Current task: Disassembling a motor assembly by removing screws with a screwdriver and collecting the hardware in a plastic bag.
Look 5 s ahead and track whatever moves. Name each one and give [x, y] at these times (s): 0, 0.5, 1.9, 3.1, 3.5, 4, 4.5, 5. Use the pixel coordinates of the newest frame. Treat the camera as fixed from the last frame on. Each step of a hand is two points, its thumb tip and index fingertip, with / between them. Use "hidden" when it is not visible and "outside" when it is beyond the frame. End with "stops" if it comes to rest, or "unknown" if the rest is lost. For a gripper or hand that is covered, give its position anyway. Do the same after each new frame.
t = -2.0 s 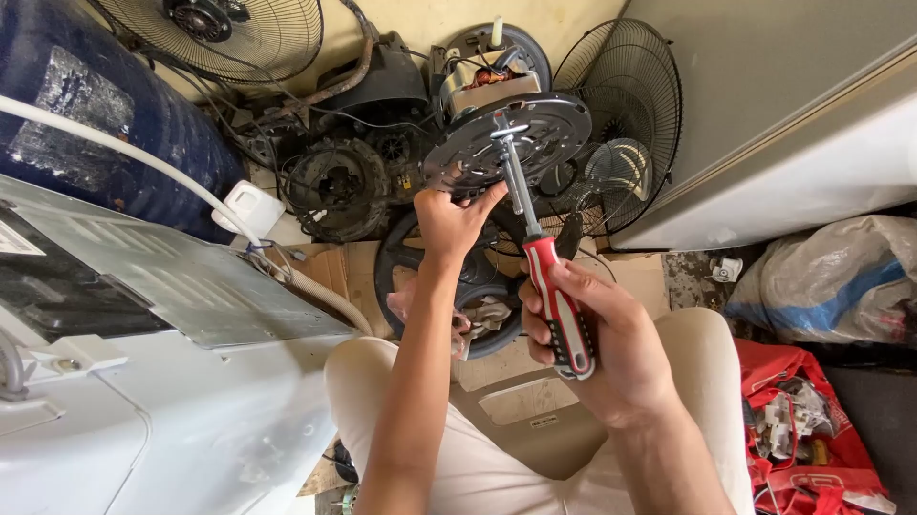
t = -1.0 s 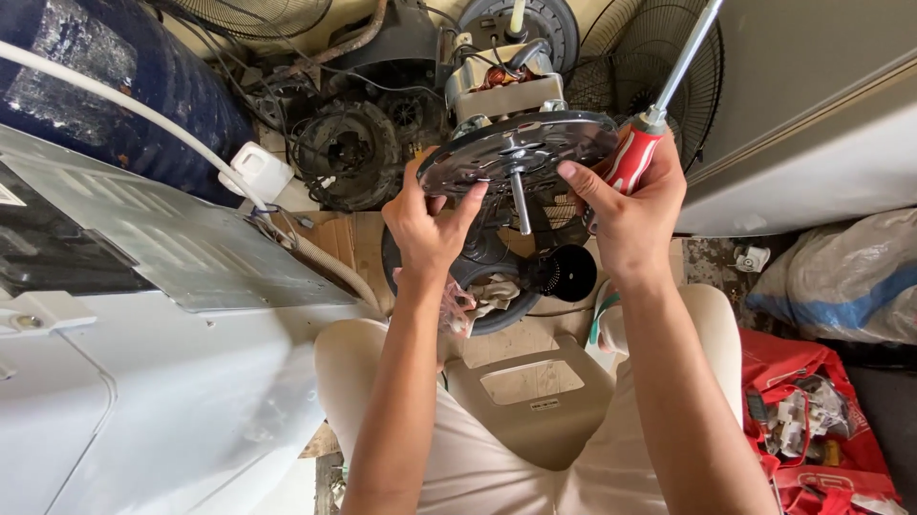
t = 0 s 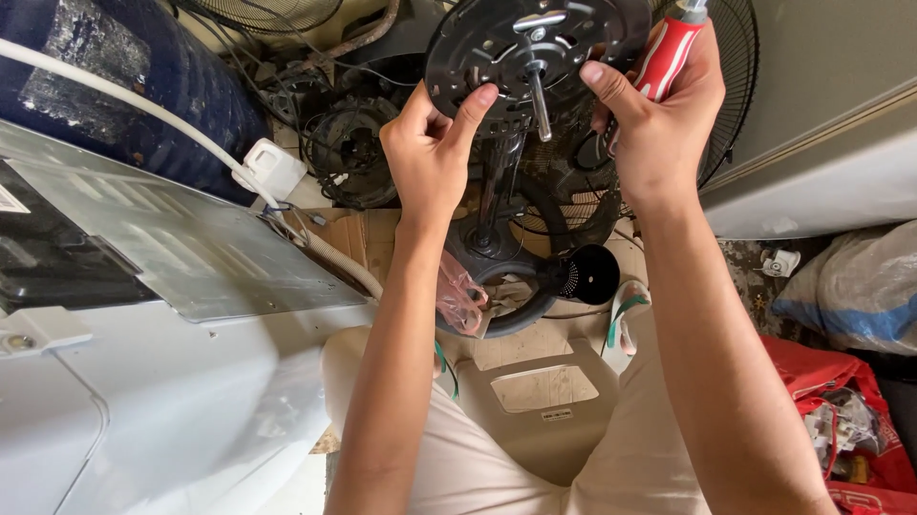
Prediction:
red and white screwdriver: [685, 26] [682, 37] [568, 282] [498, 304] [492, 296] [401, 257] [402, 224] [406, 225]
fan motor assembly with black round plate: [533, 46] [541, 52] [528, 151] [528, 151] [528, 151] [528, 151] [533, 152] [537, 149]
left hand: [487, 93]/[475, 93] [493, 99]/[485, 95] [469, 259]/[492, 222] [497, 267]/[530, 239] [488, 262]/[517, 238] [427, 217]/[425, 183] [474, 190]/[458, 173] [471, 194]/[459, 182]
right hand: [583, 62]/[648, 64] [583, 73]/[645, 58] [530, 308]/[556, 287] [521, 309]/[519, 293] [522, 298]/[524, 285] [508, 243]/[516, 231] [491, 200]/[497, 189] [488, 194]/[492, 188]

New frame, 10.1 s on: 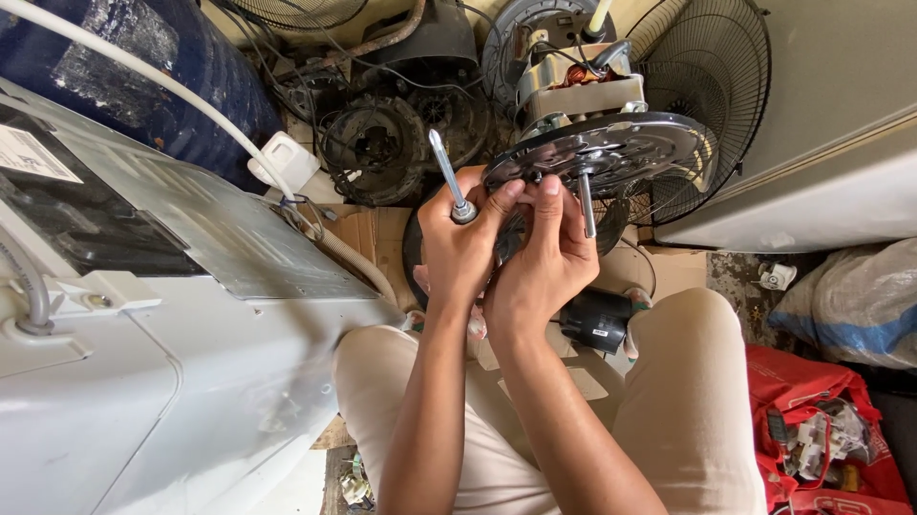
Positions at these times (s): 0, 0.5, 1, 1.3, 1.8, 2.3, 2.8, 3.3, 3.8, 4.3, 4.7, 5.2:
red and white screwdriver: [464, 212] [464, 212] [463, 210] [464, 212] [464, 211] [454, 225] [523, 289] [559, 308] [636, 332] [626, 306] [657, 303] [638, 342]
left hand: [517, 179]/[507, 178] [518, 181]/[507, 183] [515, 178]/[506, 179] [513, 177]/[505, 176] [511, 177]/[504, 177] [500, 185]/[484, 162] [514, 248]/[541, 275] [529, 270]/[572, 272] [537, 267]/[570, 232] [583, 285]/[626, 267] [617, 299]/[632, 296] [557, 267]/[560, 256]
right hand: [547, 182]/[541, 180] [539, 184]/[550, 181] [537, 185]/[543, 181] [531, 181]/[545, 175] [527, 179]/[540, 174] [550, 213]/[567, 208] [533, 329]/[540, 290] [566, 348]/[573, 312] [616, 356]/[627, 355] [598, 334]/[621, 318] [634, 320]/[649, 312] [626, 371]/[631, 366]

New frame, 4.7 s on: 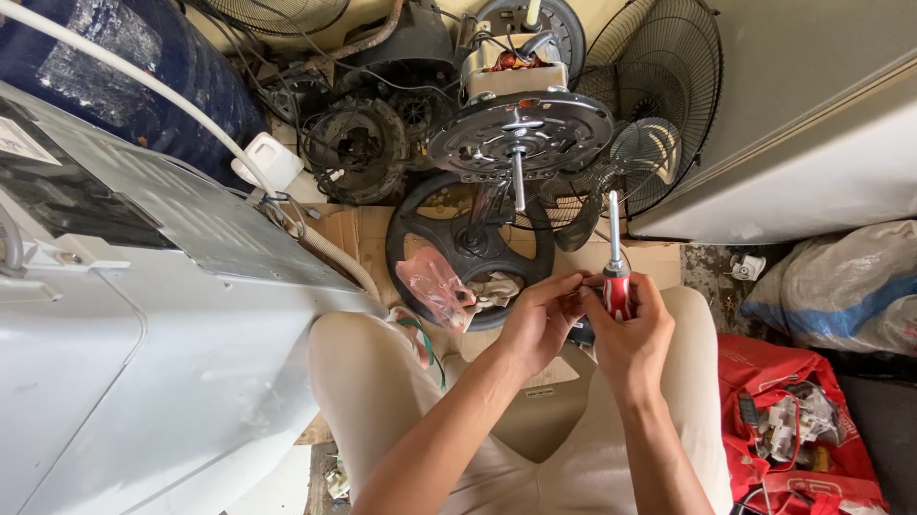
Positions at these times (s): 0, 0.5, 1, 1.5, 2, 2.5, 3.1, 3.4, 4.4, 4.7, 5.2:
red and white screwdriver: [616, 278] [594, 311] [580, 311] [577, 312] [573, 308] [569, 307] [566, 307] [563, 309] [589, 256] [584, 252] [581, 249]
small silver screw: hidden [525, 241] [523, 239] [523, 240] [522, 235] [522, 234] [520, 232] [518, 238] [562, 155] [556, 152] [557, 148]
small silver screw: hidden hidden hidden hidden hidden [491, 271] [484, 267] [485, 270] [534, 239] [533, 232] [535, 228]
left hand: [577, 274]/[591, 271] [521, 246]/[524, 236] [517, 245]/[522, 234] [518, 246]/[523, 232] [510, 236]/[520, 220] [467, 217]/[518, 210] [449, 220]/[498, 201] [472, 221]/[501, 218] [537, 178]/[572, 166] [541, 171]/[570, 159] [548, 162]/[569, 155]
right hand: [596, 295]/[609, 286] [583, 338]/[589, 334] [575, 336]/[581, 314] [572, 337]/[576, 322] [567, 334]/[572, 315] [562, 335]/[569, 307] [560, 333]/[563, 309] [557, 334]/[561, 312] [576, 277]/[589, 259] [574, 273]/[590, 250] [567, 271]/[587, 250]

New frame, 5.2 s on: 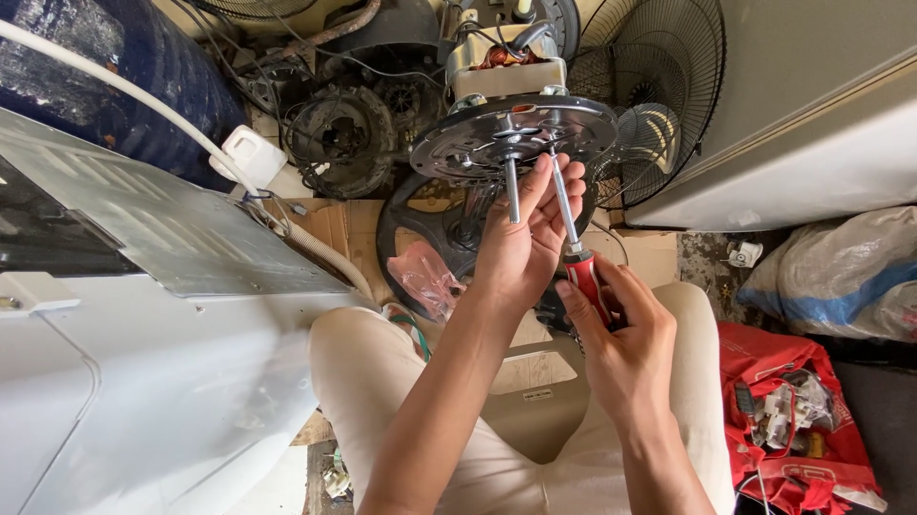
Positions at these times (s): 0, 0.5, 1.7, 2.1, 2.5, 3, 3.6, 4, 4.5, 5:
red and white screwdriver: [579, 260] [572, 260] [577, 254] [586, 255] [571, 250] [572, 249] [582, 248] [573, 244] [583, 244] [580, 240]
fan motor assembly with black round plate: [513, 132] [511, 128] [513, 119] [509, 121] [515, 113] [513, 115] [517, 114] [518, 109] stops
small silver screw: [552, 150] [551, 145] [552, 138] [550, 140] [553, 130] [553, 131] [555, 128] [556, 125] stops
left hand: [542, 165]/[565, 156] [540, 159]/[561, 153] [544, 154]/[562, 146] [541, 153]/[561, 148] [542, 149]/[563, 139] [545, 147]/[564, 141] [544, 154]/[557, 147] [545, 149]/[564, 142] [546, 152]/[559, 139] [545, 151]/[553, 140]
right hand: [564, 285]/[585, 260] [583, 284]/[567, 262] [595, 291]/[574, 275] [618, 275]/[575, 282] [596, 279]/[558, 273] [594, 280]/[557, 277] [607, 267]/[560, 284] [601, 272]/[567, 276] [619, 252]/[560, 271] [606, 278]/[570, 278]

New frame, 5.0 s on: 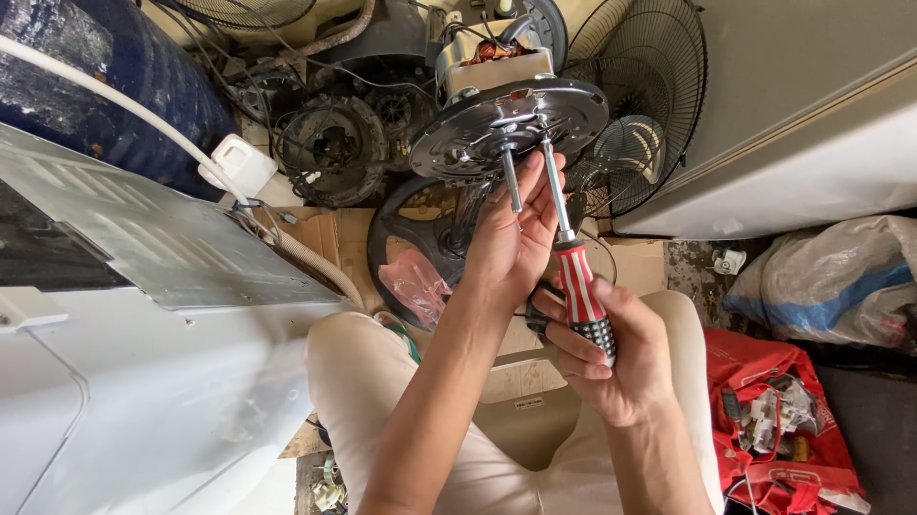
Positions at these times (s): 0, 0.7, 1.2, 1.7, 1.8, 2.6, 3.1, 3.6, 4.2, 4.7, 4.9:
red and white screwdriver: [570, 250] [570, 266] [564, 325] [567, 332] [566, 332] [556, 317] [536, 287] [532, 279] [529, 277] stops
fan motor assembly with black round plate: [509, 122] [509, 144] [509, 146] [509, 146] [509, 146] [509, 146] [509, 146] [509, 146] [515, 139] stops
small silver screw: [545, 134] [547, 156] stops
small silver screw: [520, 229] [517, 237] [516, 246] [513, 254] [512, 252] [509, 236] [508, 209] [508, 178] stops
left hand: [536, 163]/[544, 153] [524, 176]/[536, 169] [508, 192]/[550, 181] [505, 196]/[543, 182] [505, 196]/[543, 182] [494, 195]/[530, 183] [482, 191]/[531, 182] [479, 186]/[532, 177] [501, 185]/[526, 180] [501, 182]/[520, 177] [501, 182]/[517, 178]
right hand: [596, 287]/[561, 288] [594, 298]/[547, 304] [581, 360]/[562, 347] [584, 368]/[567, 353] [583, 367]/[566, 350] [573, 349]/[555, 329] [548, 321]/[535, 299] [538, 313]/[527, 290] [536, 312]/[524, 290] [548, 305]/[532, 289] [534, 313]/[531, 294]

